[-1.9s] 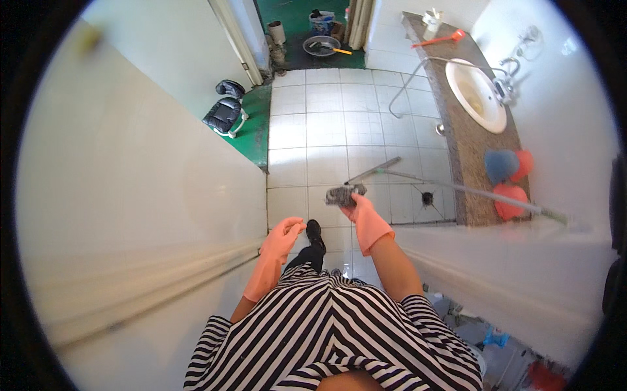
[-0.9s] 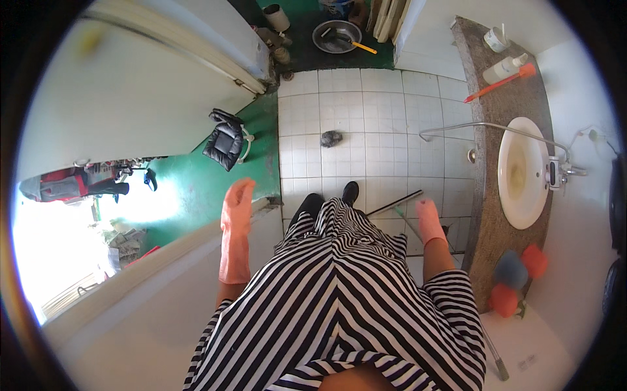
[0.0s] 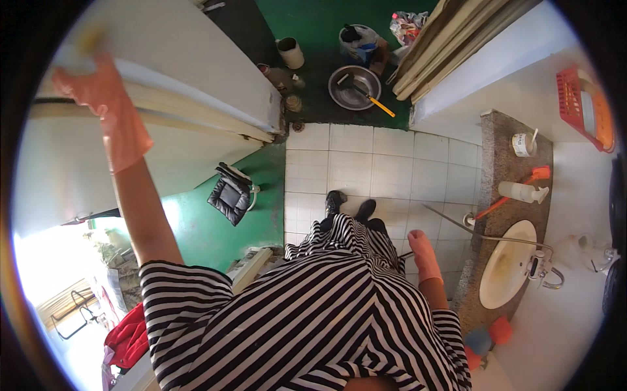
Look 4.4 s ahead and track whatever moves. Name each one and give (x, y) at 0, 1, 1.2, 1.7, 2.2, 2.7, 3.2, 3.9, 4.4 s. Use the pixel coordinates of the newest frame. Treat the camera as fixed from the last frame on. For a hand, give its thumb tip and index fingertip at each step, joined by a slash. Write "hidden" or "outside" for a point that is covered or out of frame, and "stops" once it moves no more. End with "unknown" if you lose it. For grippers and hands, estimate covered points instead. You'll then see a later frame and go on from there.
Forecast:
right hand: (410, 235)/(410, 235) (421, 198)/(422, 201) (423, 209)/(421, 211) (421, 211)/(422, 214) (424, 190)/(422, 192) (425, 235)/(425, 239) (435, 186)/(433, 187) (431, 245)/(428, 249) (424, 199)/(424, 200)

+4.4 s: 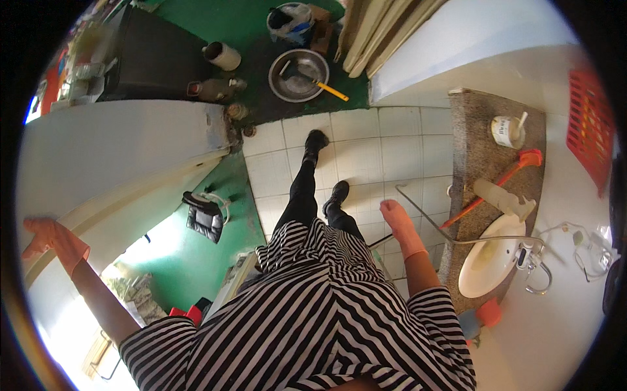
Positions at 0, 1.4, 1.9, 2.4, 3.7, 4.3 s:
right hand: (383, 206)/(384, 204) (365, 186)/(366, 186) (387, 208)/(387, 209) (341, 153)/(340, 153) (369, 196)/(371, 194) (392, 254)/(391, 254)

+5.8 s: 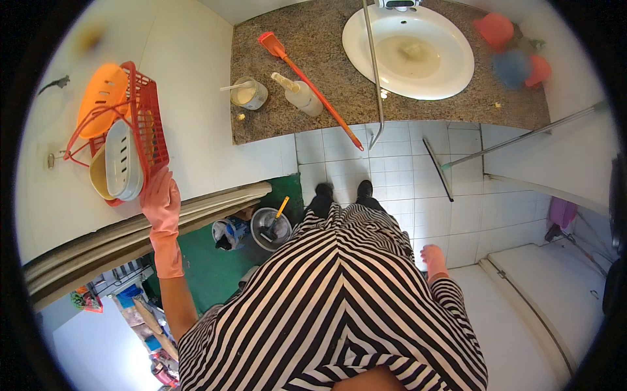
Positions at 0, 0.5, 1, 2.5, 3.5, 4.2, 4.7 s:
long-handled floor squeegee: (517, 139) (517, 139) (517, 139) (548, 184) (529, 272) (514, 281) (527, 273)
left hand: (167, 181)/(167, 174) (162, 174)/(165, 168) (210, 177)/(210, 168) (469, 121)/(484, 108) (464, 119)/(481, 105) (463, 116)/(482, 104) (458, 119)/(479, 106)
right hand: (423, 247)/(420, 252) (425, 199)/(423, 201) (412, 212)/(410, 214) (589, 187)/(584, 177) (548, 319)/(548, 308) (526, 342)/(528, 331) (543, 323)/(542, 312)

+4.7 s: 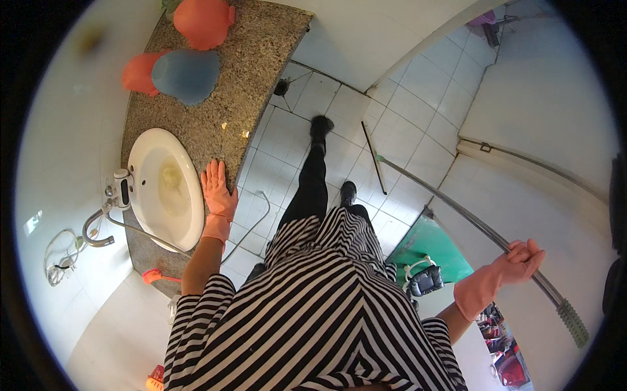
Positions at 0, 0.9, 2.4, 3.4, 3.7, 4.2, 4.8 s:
long-handled floor squeegee: (463, 212) (459, 231) (431, 304) (467, 220) (468, 232) (468, 233) (460, 250)
left hand: (233, 186)/(221, 161) (236, 184)/(223, 159) (225, 205)/(217, 189) (219, 202)/(206, 191) stops
right hand: (542, 256)/(530, 245) (525, 272)/(509, 266) (478, 343)/(458, 337) (559, 265)/(546, 281) (546, 285)/(530, 296) (544, 284)/(529, 295) (524, 306)/(513, 312)

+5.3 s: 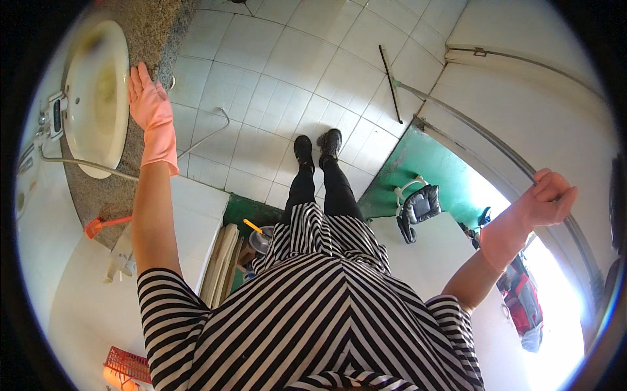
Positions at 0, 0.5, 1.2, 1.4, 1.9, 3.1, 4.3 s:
long-handled floor squeegee: (487, 135) (488, 151) (491, 159) (501, 173) (541, 229) (554, 31) hidden
left hand: (159, 77)/(142, 62) (157, 77)/(142, 61) (156, 77)/(141, 60) (180, 95)/(162, 76) (291, 213)/(279, 204) (289, 115)/(285, 114) unknown
right hand: (573, 192)/(549, 197) (566, 211)/(550, 212) (561, 211)/(543, 217) (560, 207)/(540, 212) (576, 251)/(560, 254) unknown

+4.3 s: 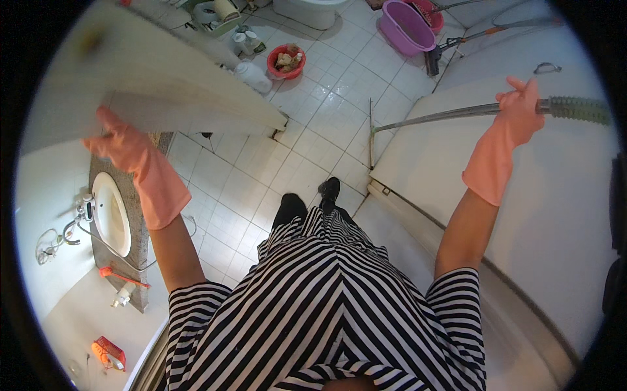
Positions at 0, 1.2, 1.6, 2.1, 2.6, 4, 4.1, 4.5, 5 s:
long-handled floor squeegee: (460, 112) (442, 15) (446, 14) (457, 8) (456, 6) (446, 8) (446, 5) (460, 11) outside
left hand: (106, 111)/(99, 121) (128, 171)/(115, 184) (108, 170)/(101, 180) (79, 91)/(65, 138) (86, 69)/(50, 127) (86, 71)/(42, 139) (89, 74)/(44, 143) (91, 79)/(52, 160) (76, 114)/(55, 165)
right hand: (531, 82)/(512, 79) outside outside outside outside outside outside outside outside

